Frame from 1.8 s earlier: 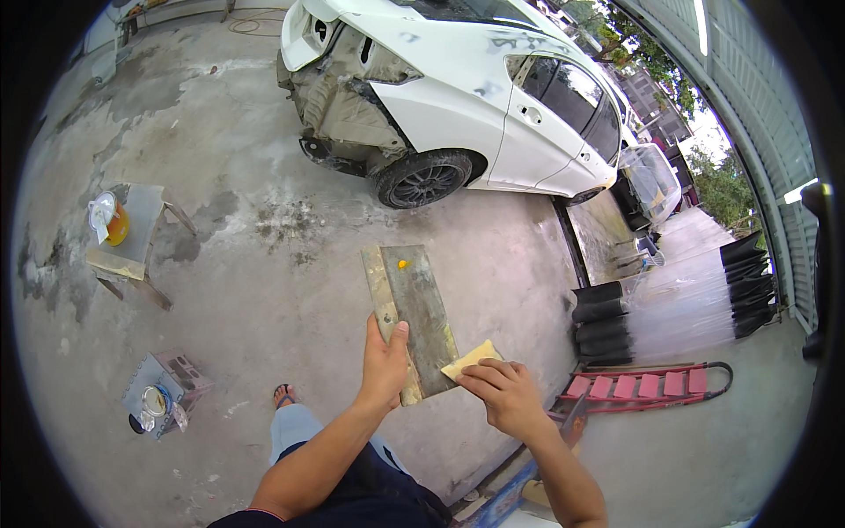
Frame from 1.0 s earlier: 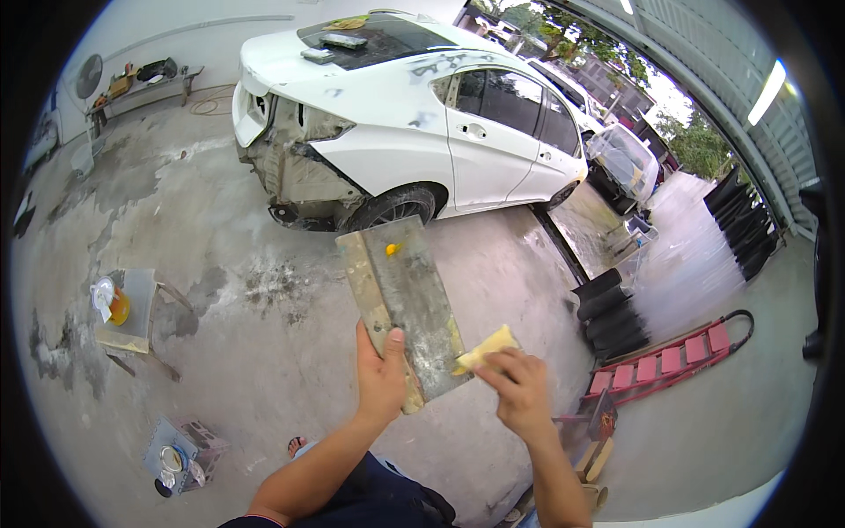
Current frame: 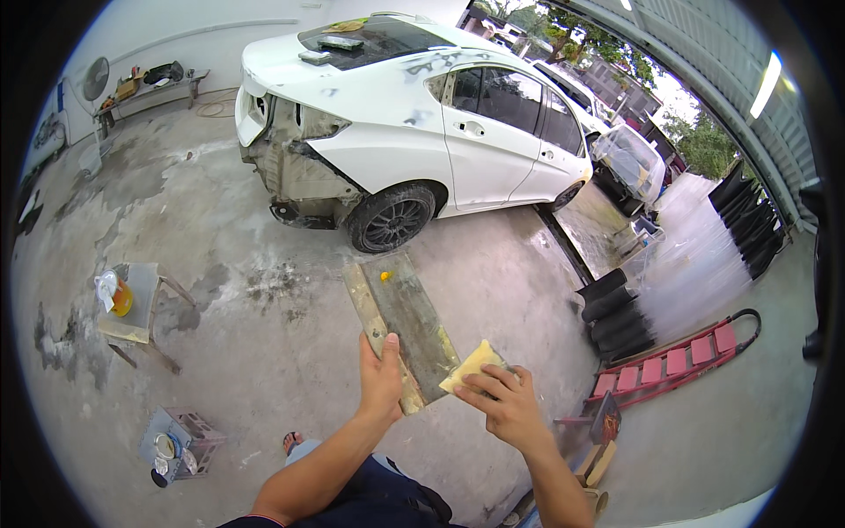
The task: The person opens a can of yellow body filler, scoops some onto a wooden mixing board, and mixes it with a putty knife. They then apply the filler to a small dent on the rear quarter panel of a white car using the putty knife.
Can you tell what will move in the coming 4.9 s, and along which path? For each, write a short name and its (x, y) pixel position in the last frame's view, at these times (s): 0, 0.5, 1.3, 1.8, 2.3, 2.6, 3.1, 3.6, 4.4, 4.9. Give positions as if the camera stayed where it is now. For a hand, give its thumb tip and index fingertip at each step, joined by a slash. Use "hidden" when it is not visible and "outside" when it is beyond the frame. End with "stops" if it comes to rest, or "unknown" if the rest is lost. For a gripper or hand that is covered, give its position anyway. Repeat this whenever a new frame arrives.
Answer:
wide metal mixing board with wooden grip: (403, 329) (408, 333) (414, 320) (393, 295) (417, 311) (410, 309) (402, 320) (414, 322) (446, 302) (428, 320)
small putty knife: (477, 371) (475, 373) (491, 372) (506, 350) (498, 346) (505, 334) (480, 351) (473, 358) (506, 360) (512, 357)
left hand: (392, 335)/(386, 324) (391, 335)/(390, 327) (396, 327)/(396, 319) (390, 323)/(381, 305) (396, 318)/(397, 311) (395, 318)/(391, 307) (391, 323)/(387, 314) (397, 326)/(396, 321) (442, 333)/(427, 311) (414, 327)/(411, 317)
right hand: (495, 399)/(462, 387) (485, 398)/(473, 374) (499, 393)/(486, 367) (520, 378)/(490, 363) (496, 371)/(494, 346) (511, 373)/(489, 350) (494, 385)/(465, 372) (492, 390)/(474, 368) (518, 386)/(497, 371) (509, 385)/(506, 361)

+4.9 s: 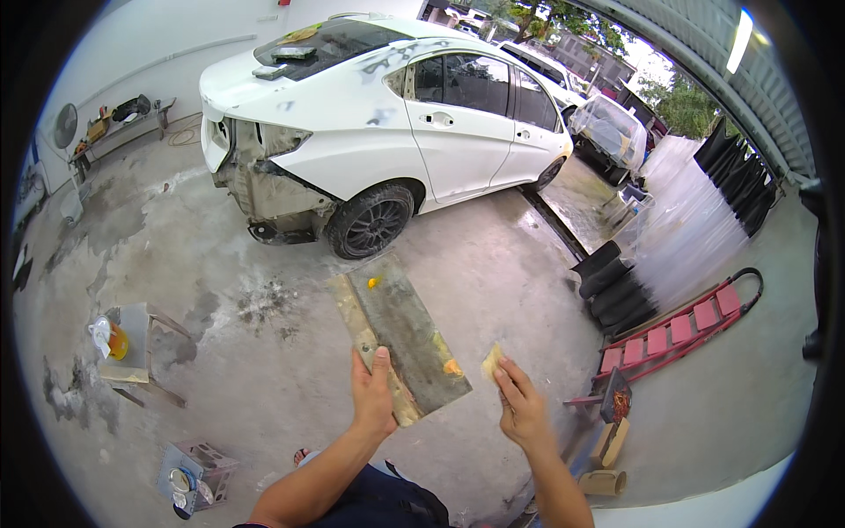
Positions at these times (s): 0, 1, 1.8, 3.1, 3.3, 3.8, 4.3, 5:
wide metal mixing board with wooden grip: (399, 338) (378, 331) (396, 318) (398, 326) (395, 319) (395, 318) (394, 325) (381, 334)
small putty knife: (495, 364) (457, 365) (486, 363) (474, 368) (497, 346) (466, 365) (474, 372) (455, 368)
left hand: (383, 347)/(381, 335) (368, 336)/(362, 327) (381, 332)/(376, 317) (380, 336)/(378, 322) (384, 337)/(378, 320) (379, 331)/(369, 314) (378, 336)/(373, 323) (372, 344)/(361, 325)
right hand: (496, 394)/(488, 371) (479, 394)/(452, 382) (500, 383)/(488, 365) (483, 387)/(475, 363) (505, 374)/(486, 356) (469, 382)/(462, 366) (481, 390)/(468, 370) (471, 389)/(444, 375)

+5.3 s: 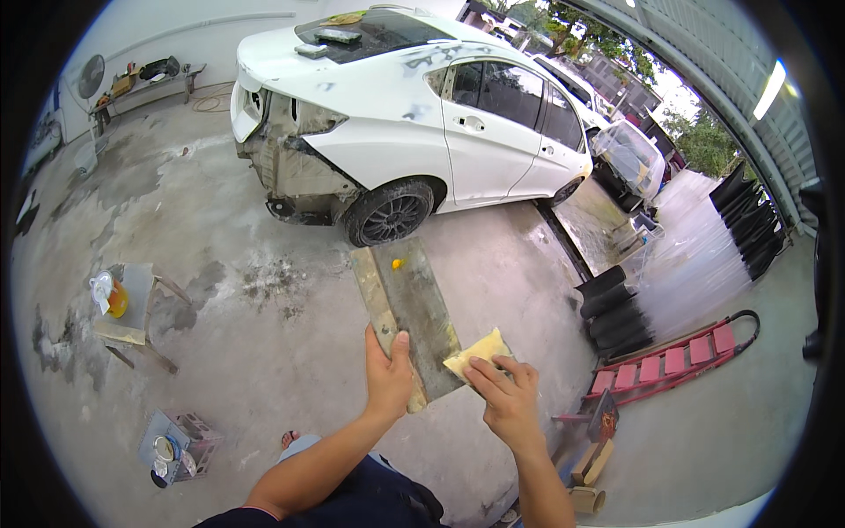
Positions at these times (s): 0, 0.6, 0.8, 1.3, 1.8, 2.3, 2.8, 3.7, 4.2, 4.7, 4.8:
wide metal mixing board with wooden grip: (409, 322) (419, 334) (420, 340) (442, 329) (438, 319) (426, 332) (433, 332) (428, 338) (429, 328) (424, 341) (421, 344)
small putty knife: (479, 359) (476, 378) (489, 381) (512, 385) (475, 376) (492, 373) (511, 373) (483, 393) (509, 384) (480, 389) (497, 386)
left hand: (402, 331)/(392, 315) (411, 340)/(399, 324) (410, 343)/(402, 332) (426, 340)/(418, 324) (435, 352)/(417, 326) (412, 338)/(406, 323) (412, 341)/(413, 326) (407, 349)/(405, 336) (426, 366)/(408, 343) (411, 354)/(404, 334) (408, 353)/(401, 338)
right hand: (483, 392)/(461, 374) (491, 414)/(468, 396) (496, 417)/(475, 399) (508, 402)/(509, 378) (493, 403)/(473, 390) (491, 393)/(489, 374) (517, 390)/(520, 369) (493, 410)/(488, 394) (500, 410)/(490, 398) (498, 418)/(474, 409) (501, 413)/(481, 400)

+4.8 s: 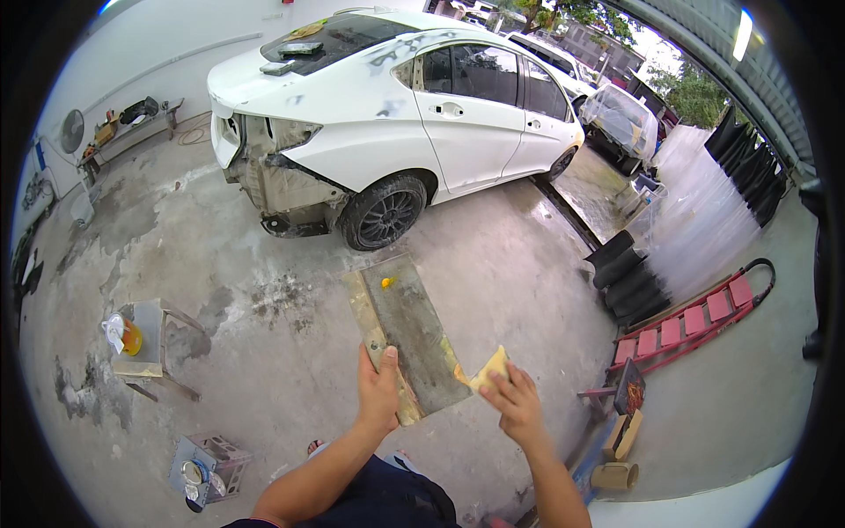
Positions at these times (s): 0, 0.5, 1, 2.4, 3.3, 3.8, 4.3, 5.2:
wide metal mixing board with wooden grip: (405, 338) (413, 330) (448, 336) (575, 304) (637, 299) (644, 278) (657, 266) (678, 281)
small putty knife: (492, 372) (508, 368) (501, 399) (609, 345) (655, 325) (668, 297) (681, 282) (697, 298)
left hand: (391, 348)/(386, 334) (406, 352)/(395, 334) (434, 349)/(422, 331) (566, 307)/(558, 302) (635, 299)/(628, 296) (640, 277)/(636, 276) (653, 263)/(650, 265) (674, 278)/(673, 281)
right hand: (501, 400)/(476, 388) (504, 399)/(489, 381) (500, 407)/(496, 394) (607, 355)/(607, 337) (657, 340)/(656, 324) (668, 303)/(668, 294) (685, 280)/(681, 283) (700, 294)/(699, 295)

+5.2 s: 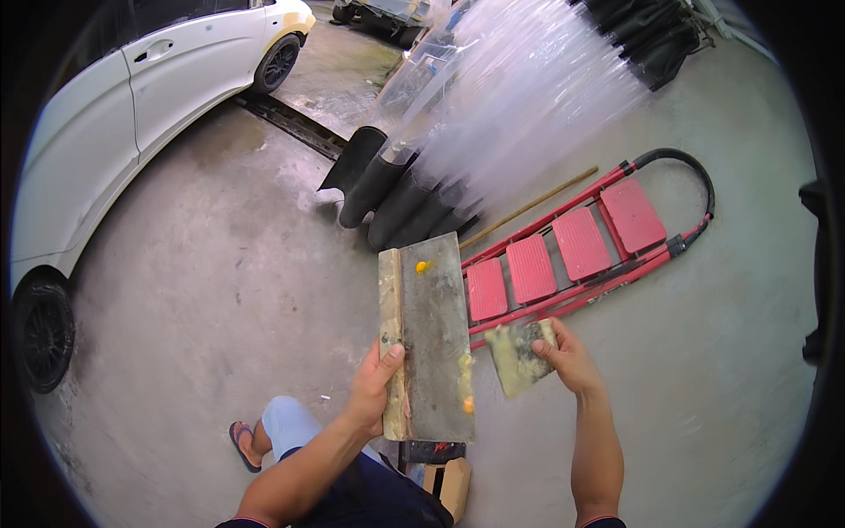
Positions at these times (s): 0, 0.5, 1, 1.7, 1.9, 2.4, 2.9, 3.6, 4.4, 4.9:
wide metal mixing board with wooden grip: (426, 339) (341, 210) (257, 169) (239, 199) (264, 194) (304, 148) (297, 47) (282, 44) (293, 14) (293, 15)
small putty knife: (522, 355) (418, 298) (357, 203) (336, 197) (344, 190) (391, 159) (360, 72) (335, 39) (336, 21) (330, 7)
left hand: (399, 347)/(413, 333) (312, 222)/(321, 209) (243, 183)/(241, 172) (234, 213)/(227, 206) (252, 211)/(249, 204) (296, 161)/(281, 158) (304, 62)/(289, 59) (281, 45)/(273, 49) (294, 17)/(288, 19) (287, 16)/(287, 18)
right hand: (532, 347)/(528, 338) (414, 320)/(420, 279) (380, 249)/(344, 215) (364, 224)/(323, 205) (370, 208)/(347, 194) (406, 176)/(386, 157) (358, 89)/(352, 79) (339, 49)/(334, 44) (341, 21)/(338, 22) (332, 13)/(327, 9)

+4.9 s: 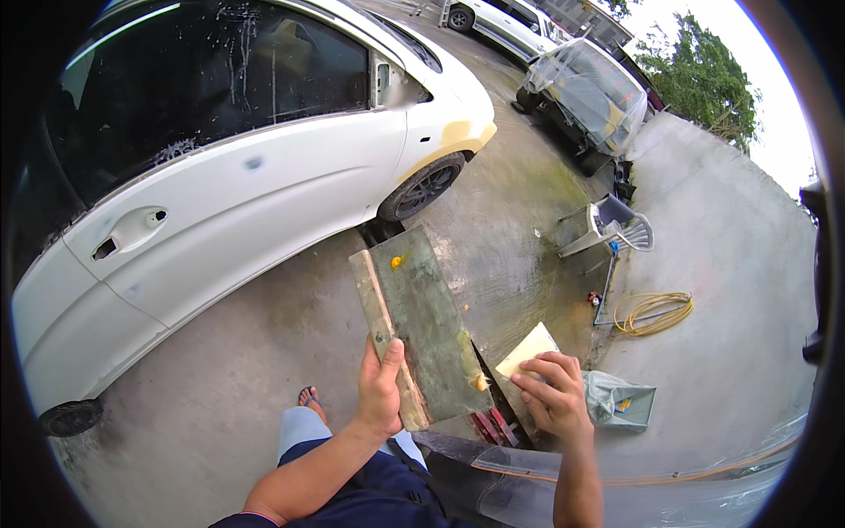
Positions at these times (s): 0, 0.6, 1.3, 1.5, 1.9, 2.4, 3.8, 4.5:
wide metal mixing board with wooden grip: (417, 326) (345, 289) (412, 286) (439, 293) (449, 266) (434, 249) (391, 142) (388, 145)
small putty knife: (531, 355) (474, 337) (530, 348) (527, 344) (538, 356) (520, 292) (357, 224) (358, 214)
left hand: (396, 342)/(401, 323) (352, 324)/(339, 307) (426, 344)/(398, 315) (462, 356)/(427, 334) (461, 317)/(433, 294) (427, 259)/(423, 250) (394, 146)/(387, 148) (392, 146)/(385, 150)
right hand: (522, 392)/(516, 377) (474, 376)/(468, 360) (522, 374)/(523, 357) (519, 367)/(522, 353) (562, 352)/(543, 350) (542, 280)/(522, 290) (366, 224)/(356, 222) (362, 213)/(355, 214)

